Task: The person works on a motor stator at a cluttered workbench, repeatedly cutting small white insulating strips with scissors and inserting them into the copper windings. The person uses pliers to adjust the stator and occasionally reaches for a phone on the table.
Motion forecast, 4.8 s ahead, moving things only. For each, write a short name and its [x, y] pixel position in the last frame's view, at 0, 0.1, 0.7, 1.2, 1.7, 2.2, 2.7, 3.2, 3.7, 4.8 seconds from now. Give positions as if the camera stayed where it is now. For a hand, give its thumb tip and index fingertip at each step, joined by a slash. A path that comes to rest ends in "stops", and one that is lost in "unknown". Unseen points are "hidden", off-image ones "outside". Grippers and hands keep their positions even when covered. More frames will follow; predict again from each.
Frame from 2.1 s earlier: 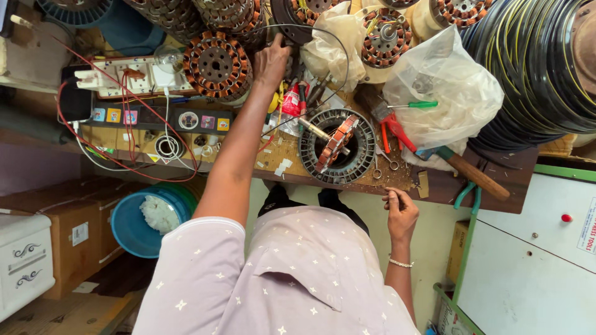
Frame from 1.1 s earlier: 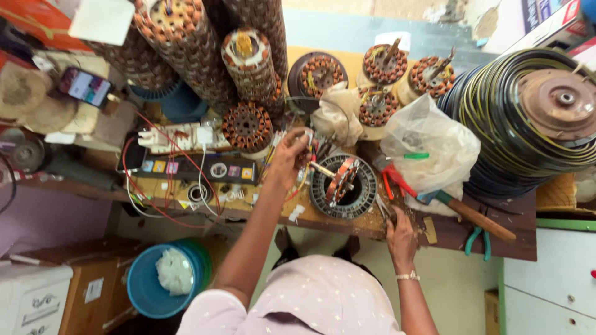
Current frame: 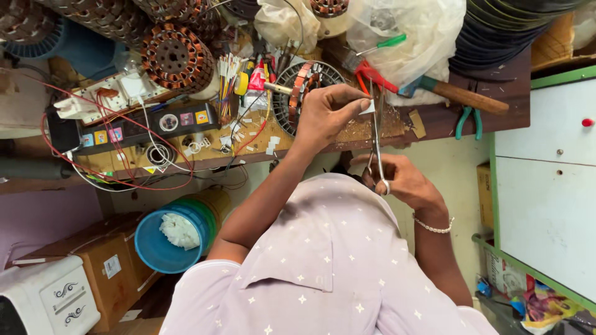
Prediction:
metal scissors: [376, 144] [375, 145] [379, 141] [377, 144] [381, 118] [357, 116] stops
small white insulating strip: [368, 107] [368, 108] [371, 108] [367, 119] [366, 122] [339, 149] [343, 146] [340, 133] [336, 119] hidden
left hand: [366, 103]/[367, 100] [367, 103]/[367, 102] [371, 103]/[371, 104] [370, 110]/[369, 110] [362, 117]/[364, 117] [334, 146]/[337, 140] [339, 145]/[338, 138] [338, 147]/[327, 149] [300, 132]/[305, 124] [306, 116]/[297, 88]
right hand: [377, 190]/[355, 162] [372, 192]/[353, 165] [372, 184]/[362, 163] [367, 185]/[362, 164] [375, 150]/[377, 136] [362, 118]/[365, 109] [350, 144]/[349, 139] [342, 152]/[342, 143] [342, 126]/[344, 128] [307, 107]/[309, 100]

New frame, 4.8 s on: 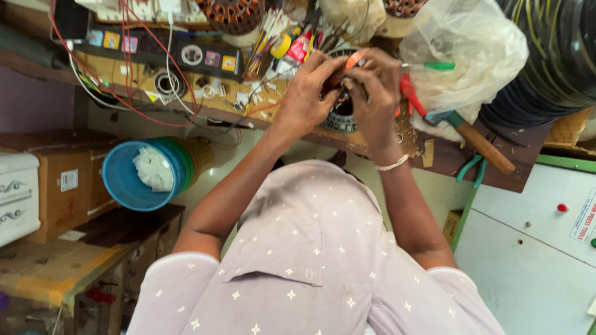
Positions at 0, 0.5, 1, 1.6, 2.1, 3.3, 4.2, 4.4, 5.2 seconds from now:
copper-wound stator with shaft and white inserts: [343, 72] [355, 61] [350, 55] [338, 63] [339, 78] [351, 72] stops
grey plastic spool stand: [343, 95] [343, 95] [343, 95] [338, 65] [330, 96] [343, 67] [343, 67] [343, 67] [349, 88]
left hand: [342, 89]/[347, 55] [340, 59]/[335, 50] [322, 56]/[320, 47] [315, 87]/[308, 75] [314, 95]/[309, 84] [350, 94]/[345, 74] [302, 41]/[309, 27] [295, 42]/[302, 27] [314, 78]/[319, 89]
right hand: [348, 79]/[354, 72] [404, 125]/[403, 119] [419, 113]/[417, 106] [355, 65]/[359, 54] [351, 100]/[350, 91] [388, 104]/[385, 100] [334, 64]/[323, 39] [340, 70]/[330, 47] [355, 56]/[355, 47]

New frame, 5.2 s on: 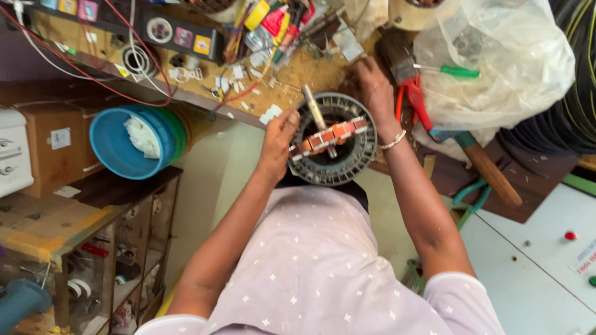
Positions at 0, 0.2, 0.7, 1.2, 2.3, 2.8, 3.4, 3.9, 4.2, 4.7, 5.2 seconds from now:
copper-wound stator with shaft and white inserts: [329, 138] [329, 138] [329, 138] [329, 138] [329, 138] [329, 138] [329, 138] [350, 149] [349, 149] [344, 147] [339, 150]
grey plastic spool stand: [332, 140] [324, 133] [329, 170] stops
small white insulating strip: hidden [365, 82] [410, 153] [372, 207] [379, 229] [343, 240] [340, 211] [348, 161] [347, 161] hidden hidden
left hand: [295, 113]/[303, 120] [280, 106]/[297, 102] [272, 154]/[277, 147] [366, 208]/[373, 198] [363, 253]/[376, 251] [338, 242]/[333, 240] [329, 219]/[331, 210] [327, 169]/[335, 151] [327, 169]/[337, 151] [324, 167]/[335, 150] [341, 169]/[327, 149]
right hand: [350, 82]/[350, 72] [370, 82]/[376, 74] [421, 153]/[410, 149] [401, 208]/[387, 195] [386, 224]/[388, 220] [344, 262]/[357, 233] [339, 214]/[344, 214] [343, 165]/[348, 170] [343, 164]/[349, 170] [339, 161]/[344, 163] [362, 179]/[363, 169]

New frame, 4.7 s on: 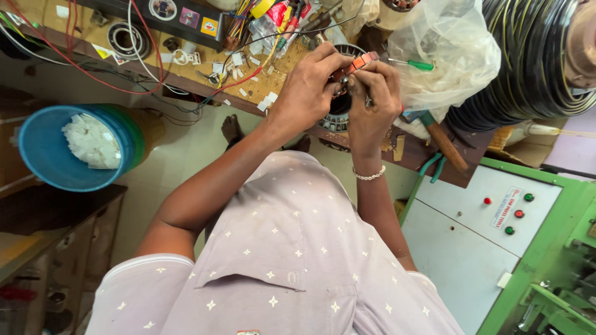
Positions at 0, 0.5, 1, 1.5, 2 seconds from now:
copper-wound stator with shaft and white inserts: [354, 68] [350, 67] [345, 72] stops
left hand: [336, 86]/[351, 62] [356, 79]/[347, 57] [346, 81]/[338, 54] [342, 80]/[333, 64] [344, 83]/[335, 58]
right hand: [352, 76]/[358, 74] [370, 94]/[371, 86] [383, 108]/[380, 102] [389, 111]/[386, 106] [391, 107]/[387, 100]

